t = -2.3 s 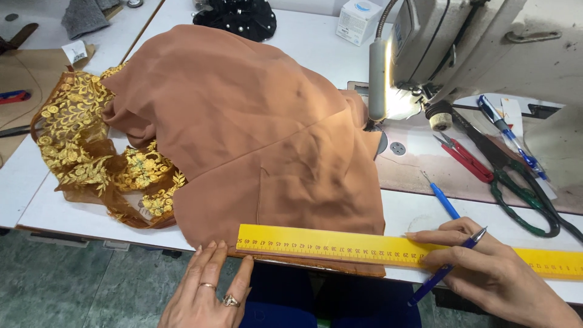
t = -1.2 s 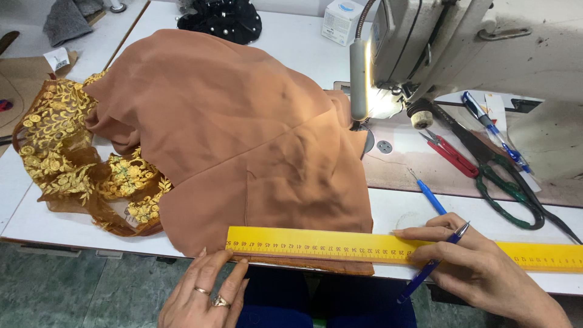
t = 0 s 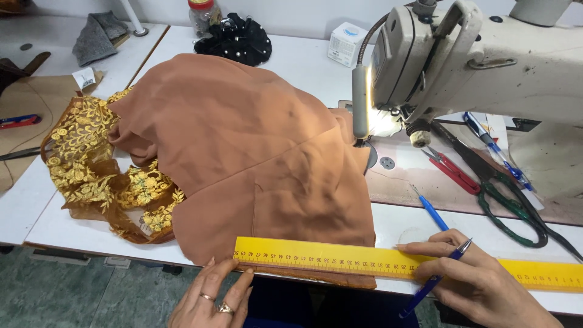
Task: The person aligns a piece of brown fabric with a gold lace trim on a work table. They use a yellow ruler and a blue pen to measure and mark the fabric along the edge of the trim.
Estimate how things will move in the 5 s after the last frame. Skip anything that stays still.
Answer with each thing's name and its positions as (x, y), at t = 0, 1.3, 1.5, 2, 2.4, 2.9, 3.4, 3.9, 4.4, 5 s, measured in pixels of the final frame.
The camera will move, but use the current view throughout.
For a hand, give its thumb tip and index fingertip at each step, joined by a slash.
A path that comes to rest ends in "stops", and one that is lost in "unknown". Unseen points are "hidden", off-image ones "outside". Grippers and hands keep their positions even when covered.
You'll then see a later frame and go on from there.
dark blue pen with silver tip: (436, 278) (437, 279) (437, 279) (437, 279) (437, 279) (436, 280) (436, 281) (434, 280) (440, 239) (401, 192)
left hand: (249, 283)/(250, 270) (256, 277)/(261, 269) (256, 276)/(262, 270) (259, 287)/(267, 273) (260, 303)/(265, 275) (231, 282)/(235, 269) (223, 286)/(234, 268) (245, 275)/(244, 256) (252, 270)/(250, 257) (247, 271)/(245, 256)
right hand: (429, 284)/(413, 274) (427, 289)/(417, 280) (429, 288)/(415, 278) (428, 287)/(412, 276) (429, 289)/(414, 278) (429, 288)/(416, 283) (429, 289)/(416, 285) (427, 288)/(412, 280) (439, 231)/(436, 227) (410, 208)/(415, 181)

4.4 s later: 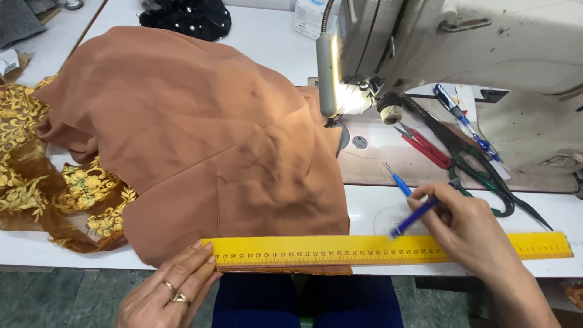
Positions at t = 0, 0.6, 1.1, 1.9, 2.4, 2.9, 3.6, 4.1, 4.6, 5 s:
dark blue pen with silver tip: (415, 216) (375, 171) (373, 148) stops
left hand: (220, 268)/(217, 254) (216, 269)/(212, 253) (220, 269)/(217, 256) (221, 270)/(217, 257) (209, 278)/(217, 258) (204, 284)/(225, 256) (197, 275)/(216, 262) (219, 279)/(215, 261) (216, 285)/(230, 265) (229, 278)/(272, 264)
right hand: (414, 208)/(410, 204) (385, 187)/(389, 158) (316, 279)/(323, 269) (303, 278)/(307, 269) (296, 276)/(301, 268) stops

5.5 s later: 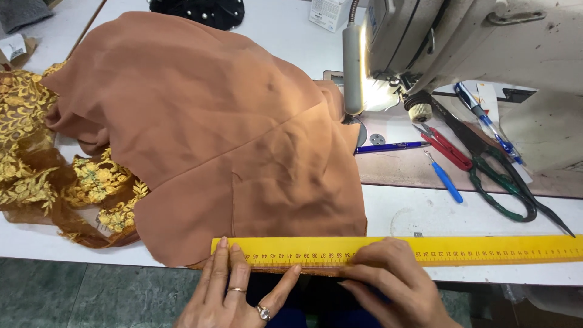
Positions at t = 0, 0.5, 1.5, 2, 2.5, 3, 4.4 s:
left hand: (267, 267)/(304, 262) (275, 268)/(296, 256) (251, 269)/(302, 262) (254, 267)/(304, 262) (255, 269)/(302, 262) (257, 273)/(302, 264) (254, 268)/(301, 262)
right hand: (342, 285)/(343, 268) (387, 219)/(380, 214) (353, 205)/(360, 208) (346, 204)/(348, 200) (328, 212)/(345, 216) (332, 213)/(346, 215) (362, 282)/(365, 272)

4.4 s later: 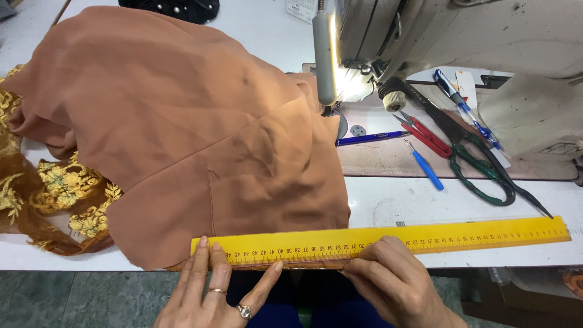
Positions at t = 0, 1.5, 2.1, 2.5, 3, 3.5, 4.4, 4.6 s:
left hand: (236, 267)/(284, 258) (237, 274)/(281, 260) (245, 271)/(280, 258) (251, 271)/(281, 258) (250, 271)/(282, 257) (241, 271)/(280, 258) (248, 268)/(283, 259) (246, 269)/(282, 259)
right hand: (346, 274)/(349, 264) (324, 275)/(323, 267) (312, 276)/(305, 267) (310, 273)/(303, 267) (301, 276)/(297, 266) (349, 272)/(342, 250) (381, 258)/(374, 242) (367, 265)/(353, 244)

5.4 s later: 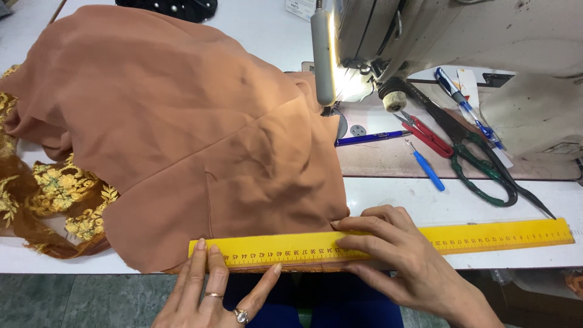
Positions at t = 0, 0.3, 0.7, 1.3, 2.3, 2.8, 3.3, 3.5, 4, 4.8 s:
left hand: (235, 276)/(279, 263) (233, 276)/(279, 262) (237, 275)/(281, 262) (234, 274)/(279, 262) (245, 276)/(278, 263) (248, 274)/(279, 263) (233, 274)/(280, 262) (229, 276)/(280, 262) stops
right hand: (348, 265)/(339, 244) (340, 277)/(341, 259) (323, 274)/(327, 265) (337, 235)/(317, 228) (346, 276)/(317, 232) (337, 279)/(317, 235) (336, 274)/(322, 239) (335, 272)/(322, 242) (341, 282)/(327, 246) (299, 282)/(296, 269)

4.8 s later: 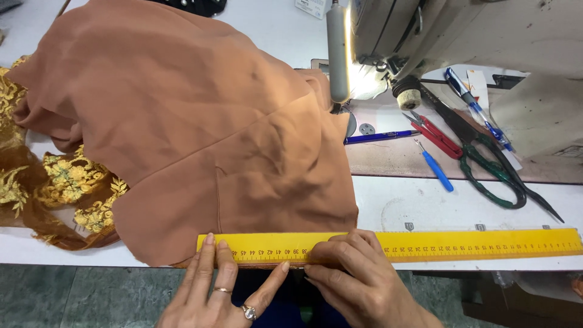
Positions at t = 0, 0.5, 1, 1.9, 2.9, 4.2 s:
right hand: (310, 281)/(307, 268) (311, 274)/(309, 267) (305, 276)/(304, 267) (305, 275)/(306, 268) (378, 271)/(376, 261) (361, 271)/(368, 249)

